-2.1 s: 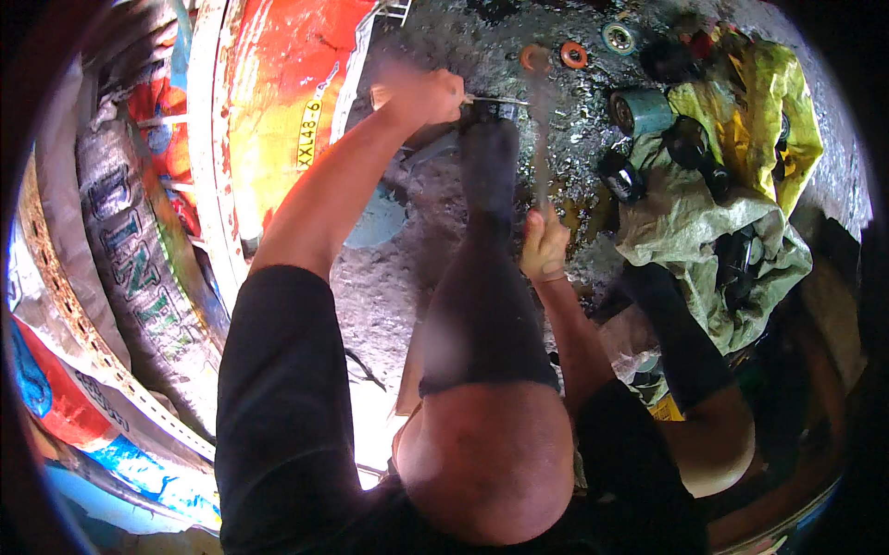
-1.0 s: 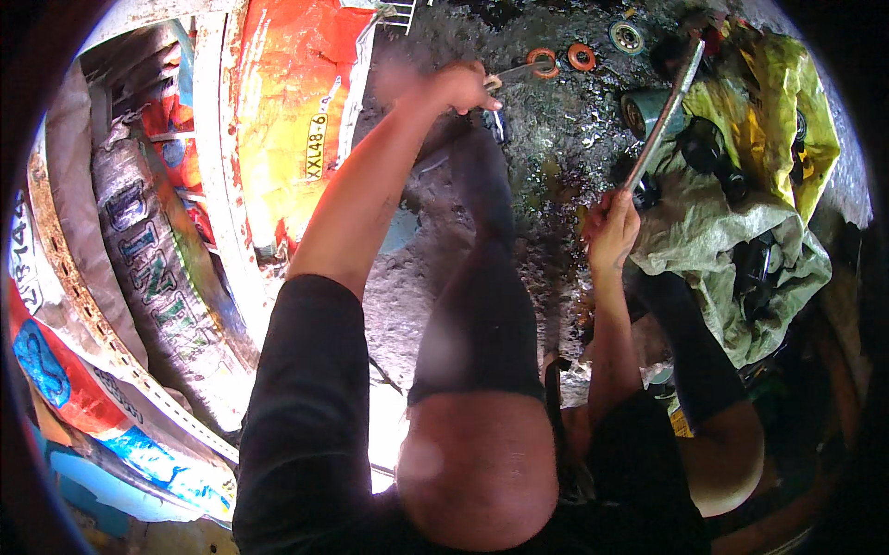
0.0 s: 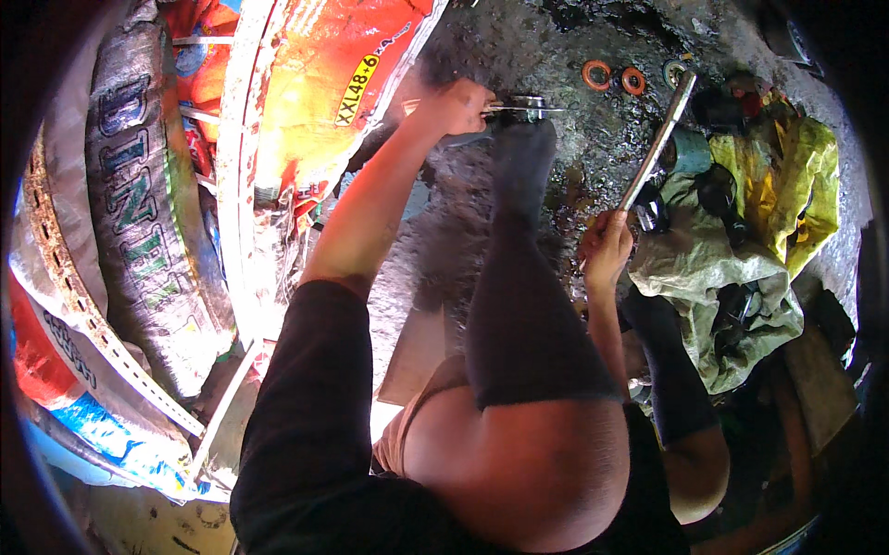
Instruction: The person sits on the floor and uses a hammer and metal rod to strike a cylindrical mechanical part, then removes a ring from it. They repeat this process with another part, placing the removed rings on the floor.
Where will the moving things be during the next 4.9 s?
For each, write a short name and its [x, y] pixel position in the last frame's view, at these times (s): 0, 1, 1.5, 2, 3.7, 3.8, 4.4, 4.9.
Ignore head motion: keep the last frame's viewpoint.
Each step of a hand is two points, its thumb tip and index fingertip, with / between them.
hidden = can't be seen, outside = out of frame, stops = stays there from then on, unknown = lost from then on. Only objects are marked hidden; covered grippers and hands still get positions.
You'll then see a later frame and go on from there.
wooden-handled knife: [489, 107] [527, 85] [555, 91] [518, 97] stops
long metal rod: [657, 147] [643, 142] [648, 144] [639, 145] [614, 156] [575, 143] [639, 176] [618, 147]
black oil filter canister: [518, 111] [531, 113] [547, 115] stops
left hand: [483, 122]/[485, 105] [534, 106]/[521, 88] [558, 115]/[541, 93] [510, 110]/[514, 86] [503, 113]/[502, 98] [503, 105]/[499, 92] [503, 102]/[501, 93] [499, 107]/[493, 102]
right hand: [623, 211]/[599, 226] [616, 209]/[594, 230] [621, 209]/[598, 227] [611, 209]/[589, 226] [562, 224]/[553, 226] [561, 214]/[551, 220] [578, 216]/[559, 226] [590, 215]/[566, 231]

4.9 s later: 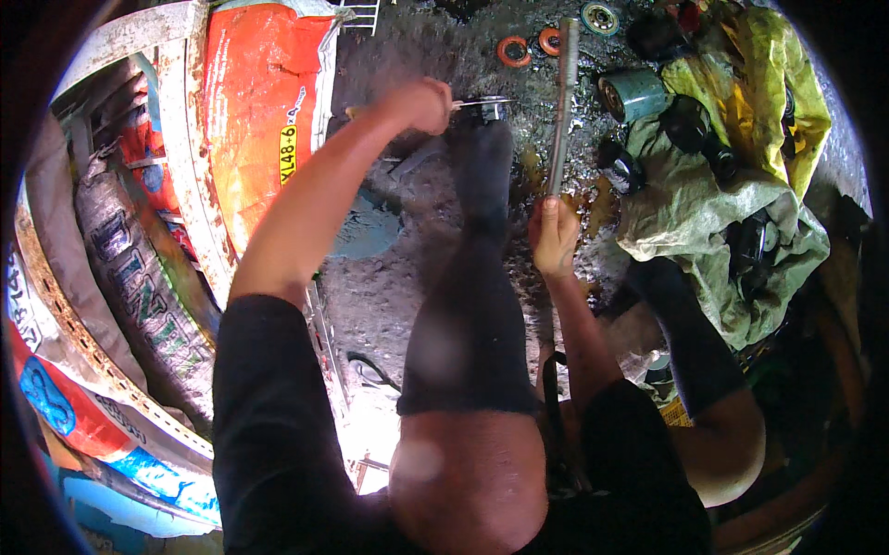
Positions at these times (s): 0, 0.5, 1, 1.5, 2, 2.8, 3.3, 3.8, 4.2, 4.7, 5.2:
wooden-handled knife: [453, 104] [486, 76] [474, 82] [444, 68] [458, 107] [456, 100] [461, 100] [464, 103] [456, 95] [459, 99] [466, 109]
long metal rod: [563, 117] [646, 110] [659, 108] [629, 105] [609, 107] [550, 108] [548, 111] [553, 112] [577, 96] [536, 120] [582, 104]
left hand: [434, 119]/[430, 115] [495, 100]/[466, 90] [486, 109]/[476, 82] [469, 95]/[449, 78] [453, 124]/[454, 101] [454, 118]/[446, 101] [451, 115]/[446, 101] [449, 124]/[444, 108] [447, 118]/[447, 100] [447, 114]/[449, 100] [458, 120]/[450, 112]
right hand: [553, 197]/[537, 219] [608, 181]/[584, 197] [625, 177]/[600, 195] [604, 180]/[583, 201] [590, 184]/[574, 208] [535, 200]/[530, 212] [537, 204]/[531, 212] [546, 186]/[537, 208] [540, 206]/[529, 203] [529, 197]/[531, 207] [570, 185]/[555, 206]

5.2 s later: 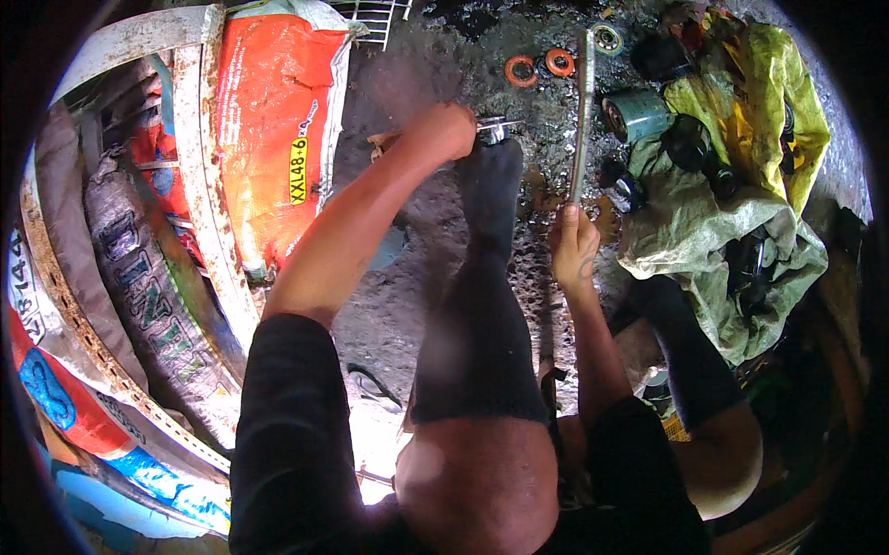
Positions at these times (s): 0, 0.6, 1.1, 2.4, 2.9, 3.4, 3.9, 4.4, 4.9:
wooden-handled knife: [471, 129] [469, 72] [486, 96] [456, 136] [457, 132] [455, 123] [458, 128] [451, 140] [459, 126]
long metal rod: [583, 125] [630, 121] [651, 122] [592, 117] [548, 124] [578, 121] [527, 147] [608, 105] [591, 111]
left hand: [463, 140]/[455, 132] [493, 109]/[459, 99] [505, 118]/[466, 116] [454, 150]/[451, 128] [462, 142]/[449, 129] [461, 144]/[449, 129] [455, 139]/[449, 128] [451, 149]/[444, 136] [456, 137]/[449, 127]
right hand: [571, 205]/[556, 225] [604, 196]/[585, 219] [622, 192]/[602, 213] [583, 195]/[566, 222] [552, 207]/[548, 233] [544, 220]/[536, 225] [550, 215]/[545, 225] [566, 224]/[547, 231] [564, 212]/[549, 228]

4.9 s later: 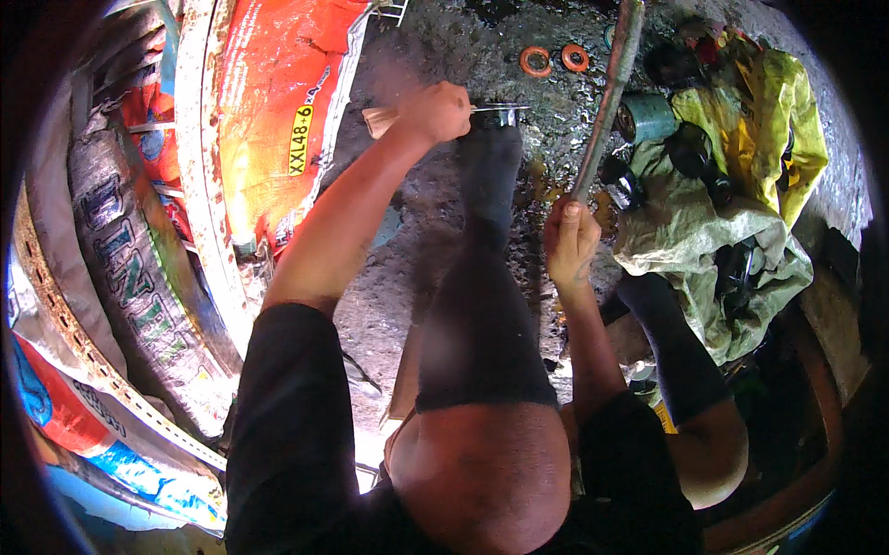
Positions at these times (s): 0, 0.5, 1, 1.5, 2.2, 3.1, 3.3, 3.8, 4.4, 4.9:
wooden-handled knife: [467, 108] [465, 112] [467, 107] [462, 110] [459, 108] [457, 106] [460, 104] [459, 101] [467, 49] [478, 88]
long metal rod: [607, 108] [623, 106] [540, 135] [587, 139] [565, 115] [559, 116] [525, 130] [594, 129] [574, 118] [659, 129]
left hand: [463, 119]/[455, 108] [460, 122]/[451, 111] [459, 121]/[451, 106] [459, 121]/[448, 112] [452, 117]/[442, 111] [442, 116]/[438, 108] [445, 115]/[441, 106] [445, 110]/[441, 108] [483, 83]/[461, 68] [480, 116]/[474, 95]
right hand: [572, 203]/[553, 217] [578, 204]/[556, 213] [544, 200]/[540, 220] [553, 209]/[536, 225] [556, 190]/[544, 211] [548, 194]/[536, 205] [543, 193]/[535, 212] [551, 201]/[533, 217] [565, 189]/[549, 208] [623, 187]/[598, 203]

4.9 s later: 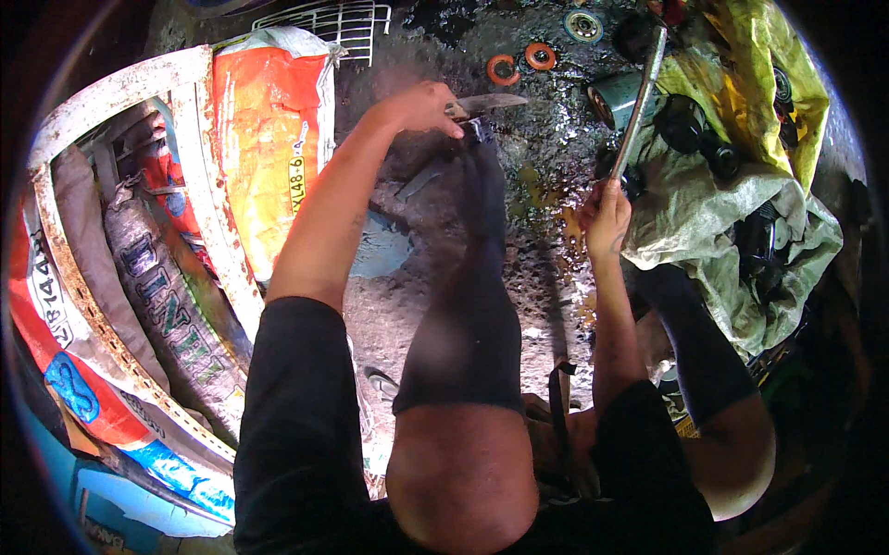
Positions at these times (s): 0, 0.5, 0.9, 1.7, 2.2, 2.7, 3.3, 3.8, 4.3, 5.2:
wooden-handled knife: [456, 108] [426, 130] [440, 130] stops
long metal rod: [640, 108] [617, 112] [596, 111] [536, 118] [516, 142] [548, 111] [548, 110] [586, 112] [568, 99] [527, 132]
left hand: [462, 135]/[455, 116] [430, 143]/[424, 130] [436, 143]/[435, 126] [433, 134]/[435, 121] [432, 132]/[432, 127] [426, 130]/[427, 128] [427, 133]/[425, 134] [437, 127]/[436, 130] [427, 132]/[425, 137] [434, 135]/[442, 133]
right hand: [615, 178]/[594, 199] [600, 184]/[585, 209] [581, 188]/[567, 211] [529, 206]/[530, 210] [534, 206]/[541, 214] [534, 198]/[533, 208] [539, 190]/[531, 210] [559, 196]/[539, 214] [559, 184]/[546, 208] [538, 193]/[535, 223]

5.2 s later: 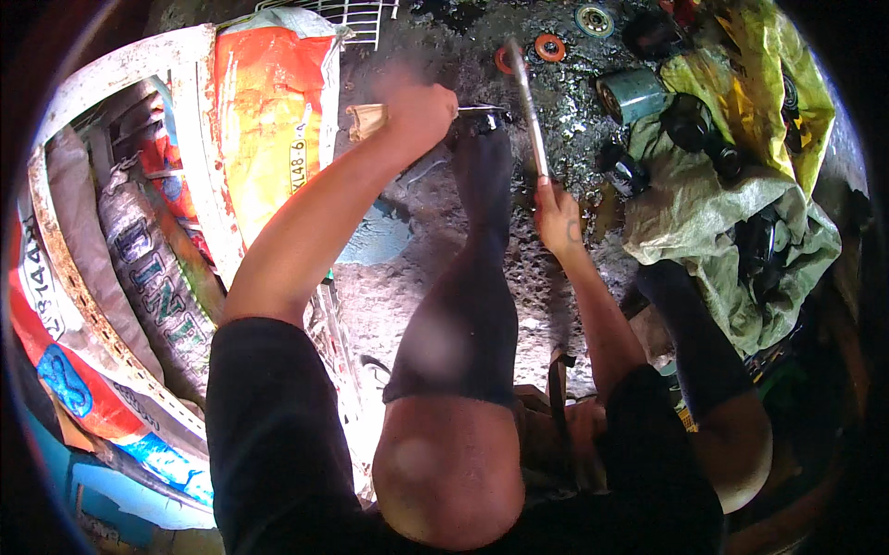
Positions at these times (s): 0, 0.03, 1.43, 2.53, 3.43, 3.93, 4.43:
wooden-handled knife: [447, 110] [445, 106] [440, 91] [375, 238] outside hidden outside
long metal rod: [531, 117] [538, 103] [619, 91] [582, 117] [582, 117] [582, 117] hidden
black oil filter canister: [479, 122] [479, 122] [484, 101] [544, 90] [720, 333] [770, 400] [714, 444]
round filter lid with orange ring: hidden hidden hidden [464, 171] [645, 518] outside [637, 531]
left hand: [439, 115]/[447, 112] [438, 115]/[446, 113] [478, 104]/[475, 85] [400, 204]/[401, 157] outside/[585, 549] outside [615, 542]/[645, 551]
right hand: [542, 176]/[538, 206] [547, 174]/[539, 203] [610, 153]/[599, 180] [624, 139]/[653, 119] [630, 484]/[766, 353] [684, 481]/[808, 438] [657, 475]/[749, 525]

